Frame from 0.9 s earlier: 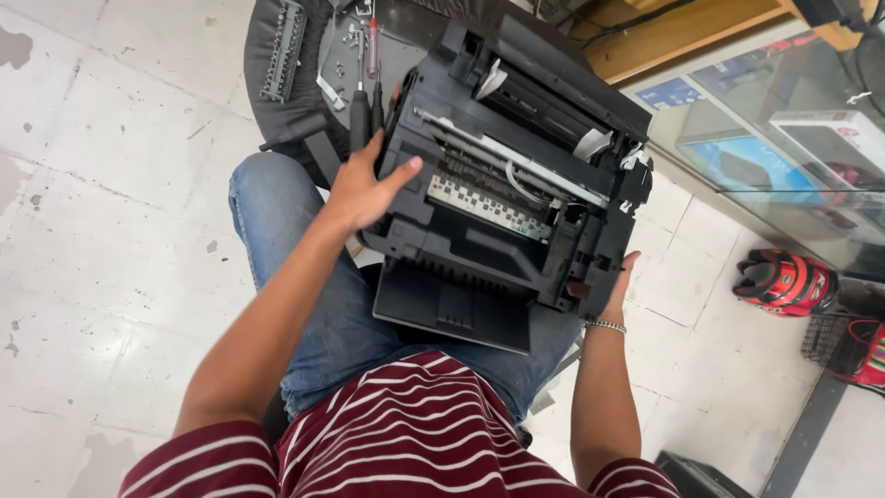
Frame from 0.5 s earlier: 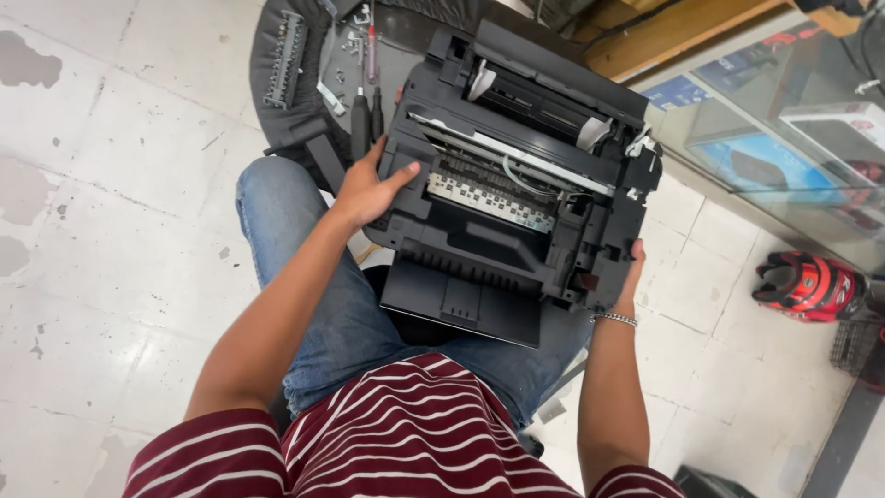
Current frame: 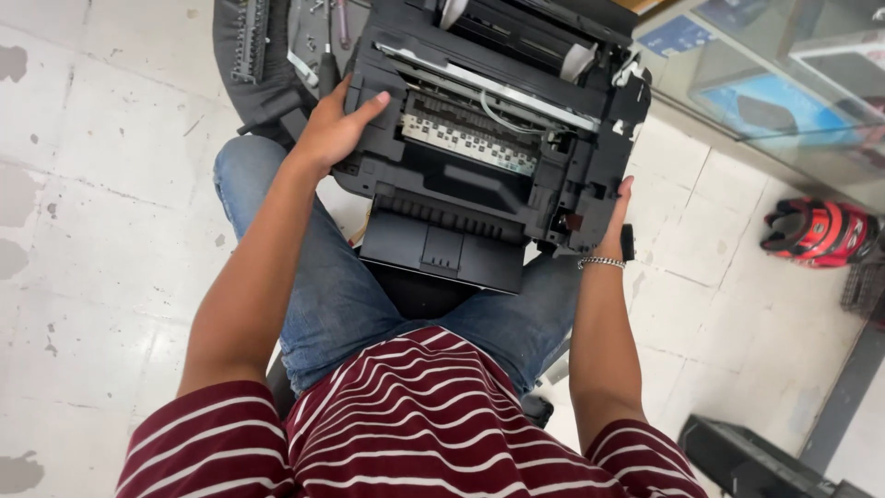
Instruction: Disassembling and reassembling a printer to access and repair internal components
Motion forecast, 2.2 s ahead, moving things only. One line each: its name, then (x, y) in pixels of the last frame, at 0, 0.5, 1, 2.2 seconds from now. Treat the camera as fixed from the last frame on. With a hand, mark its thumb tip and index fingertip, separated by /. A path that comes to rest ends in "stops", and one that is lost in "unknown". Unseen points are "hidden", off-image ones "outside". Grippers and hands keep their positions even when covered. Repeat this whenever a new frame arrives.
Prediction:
black partly disassembled printer: (484, 131) (488, 154) (487, 190) (468, 216)
left hand: (387, 96)/(349, 75) (344, 161)/(331, 147) (372, 199)/(378, 185) (344, 206)/(362, 187)
right hand: (630, 177)/(589, 170) (639, 204)/(590, 196) (617, 254)/(587, 220) (595, 260)/(585, 227)

